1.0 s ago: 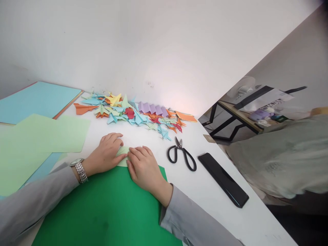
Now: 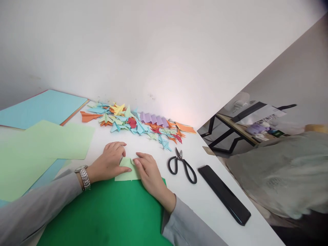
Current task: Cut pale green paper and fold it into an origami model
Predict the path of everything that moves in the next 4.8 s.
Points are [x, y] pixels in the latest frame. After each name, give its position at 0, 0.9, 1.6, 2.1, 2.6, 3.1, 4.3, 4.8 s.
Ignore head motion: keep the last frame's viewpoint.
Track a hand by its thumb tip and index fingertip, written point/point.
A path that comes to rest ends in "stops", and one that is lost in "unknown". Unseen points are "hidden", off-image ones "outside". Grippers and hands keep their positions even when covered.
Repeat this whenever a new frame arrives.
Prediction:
left hand: [129, 169]/[123, 158] [132, 174]/[126, 159] [124, 155]/[123, 155] [125, 157]/[125, 156] [127, 160]/[123, 155] [129, 159]/[130, 154] [125, 157]/[130, 160] [124, 160]/[128, 166]
right hand: [136, 160]/[131, 161] [135, 164]/[134, 159] [132, 166]/[129, 159] [131, 167]/[128, 159] [132, 166]/[128, 159] [132, 167]/[129, 159] [133, 165]/[130, 157] [135, 163]/[130, 158]

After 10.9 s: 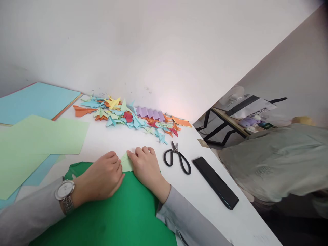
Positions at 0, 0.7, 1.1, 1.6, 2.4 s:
left hand: [125, 173]/[118, 175] [126, 160]/[116, 159] [124, 159]/[119, 160] [127, 156]/[120, 156] [133, 152]/[120, 154]
right hand: [134, 158]/[128, 152] [132, 157]/[128, 151] [130, 158]/[130, 155] [129, 157]/[134, 155] [127, 144]/[137, 154]

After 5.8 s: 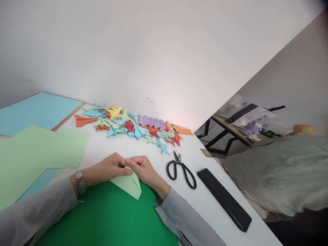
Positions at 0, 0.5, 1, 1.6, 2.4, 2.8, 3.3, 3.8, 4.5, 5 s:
small folded pale green paper: [129, 182] [129, 182] [130, 181] [130, 183] [133, 169] [131, 172] [129, 173] [130, 174] [135, 172] [137, 169]
right hand: [127, 159]/[136, 171] [127, 162]/[135, 172] [127, 160]/[134, 171] [128, 162]/[138, 172] [135, 155]/[136, 165] [128, 162]/[127, 168] [129, 164]/[127, 168] [128, 164]/[126, 167] [132, 164]/[134, 167] [135, 161]/[139, 164]

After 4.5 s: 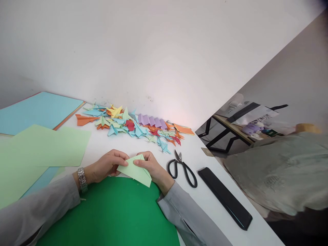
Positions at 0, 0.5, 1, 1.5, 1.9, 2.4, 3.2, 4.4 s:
small folded pale green paper: [136, 170] [138, 168] [139, 168] [131, 161] [128, 169] [126, 169] [125, 175] [125, 177]
left hand: [129, 165]/[127, 168] [128, 161]/[124, 164] [126, 158]/[122, 166] [130, 154]/[121, 159] [132, 157]/[122, 165] [132, 159]/[117, 163] [132, 158]/[123, 167] [134, 163]/[124, 171]
right hand: [133, 163]/[135, 165] [137, 159]/[140, 162] [137, 160]/[140, 164] [139, 154]/[141, 161] [131, 163]/[137, 167] [128, 164]/[138, 168] [127, 165]/[137, 170] [124, 172]/[139, 173]

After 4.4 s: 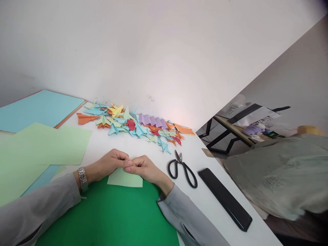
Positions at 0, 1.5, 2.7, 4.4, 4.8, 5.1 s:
small folded pale green paper: [125, 176] [127, 168] [126, 165] [126, 165] [127, 161] [127, 159]
left hand: [135, 163]/[125, 170] [133, 159]/[130, 160] [133, 158]/[128, 161] [132, 159]/[127, 164] [133, 153]/[129, 158] [131, 149]/[130, 156]
right hand: [125, 171]/[139, 173] [132, 157]/[134, 164] [130, 157]/[131, 161] [129, 163]/[132, 168] [132, 155]/[132, 163] [135, 151]/[133, 165]

